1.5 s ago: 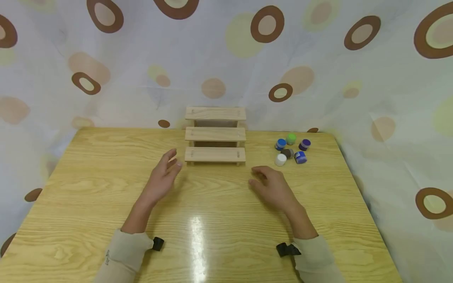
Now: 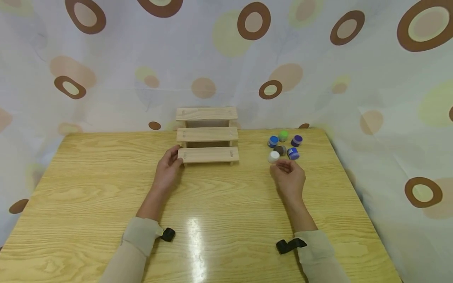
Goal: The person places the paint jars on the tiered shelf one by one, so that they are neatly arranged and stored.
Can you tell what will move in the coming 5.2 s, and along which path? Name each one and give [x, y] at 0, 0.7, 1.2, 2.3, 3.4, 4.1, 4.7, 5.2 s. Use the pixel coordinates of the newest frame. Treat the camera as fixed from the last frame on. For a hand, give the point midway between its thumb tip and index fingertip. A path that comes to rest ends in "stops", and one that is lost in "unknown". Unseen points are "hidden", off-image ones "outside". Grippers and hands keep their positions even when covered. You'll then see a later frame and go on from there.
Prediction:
white paint jar: [273, 157] [273, 155] [266, 154] [220, 118] [200, 111] [191, 108] stops
right hand: [278, 163] [276, 155] [270, 152] [226, 117] [206, 110] [198, 108] [201, 109] [216, 116]

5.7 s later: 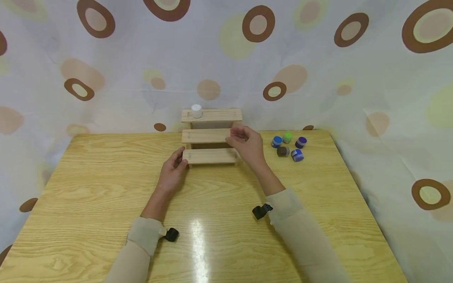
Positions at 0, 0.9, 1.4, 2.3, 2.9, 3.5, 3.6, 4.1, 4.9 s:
brown paint jar: [283, 152] [283, 152] [283, 152] [283, 152] [283, 152] [283, 151] [282, 151] [275, 151] [273, 149]
right hand: [234, 133] [253, 146] [266, 153] [285, 156] [292, 154] [289, 152] [289, 152] [281, 154] [280, 150]

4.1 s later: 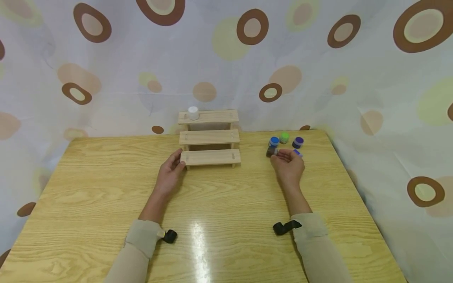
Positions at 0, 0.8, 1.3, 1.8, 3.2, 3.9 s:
brown paint jar: [273, 152] [271, 149] [271, 150] [269, 150] [255, 132] [232, 120]
right hand: [279, 154] [278, 150] [275, 150] [275, 150] [260, 129] [237, 117]

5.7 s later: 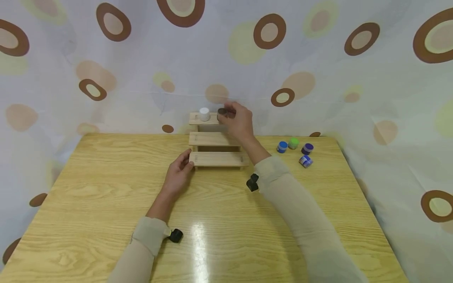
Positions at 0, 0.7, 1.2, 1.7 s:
right hand: [227, 112] [237, 118] [245, 123] [255, 134]

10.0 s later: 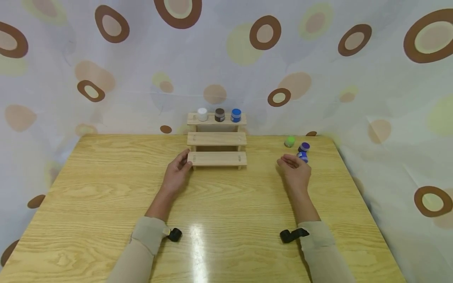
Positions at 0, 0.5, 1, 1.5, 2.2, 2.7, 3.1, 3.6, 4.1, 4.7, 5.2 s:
royal blue paint jar: [302, 157] [302, 157] [302, 157] [302, 157] [302, 157] [301, 157] [290, 158] [270, 148] [251, 136] [226, 133] [213, 134]
right hand: [283, 157] [294, 160] [308, 161] [309, 159] [305, 155] [305, 155] [293, 153] [275, 143] [254, 132] [230, 128] [217, 130]

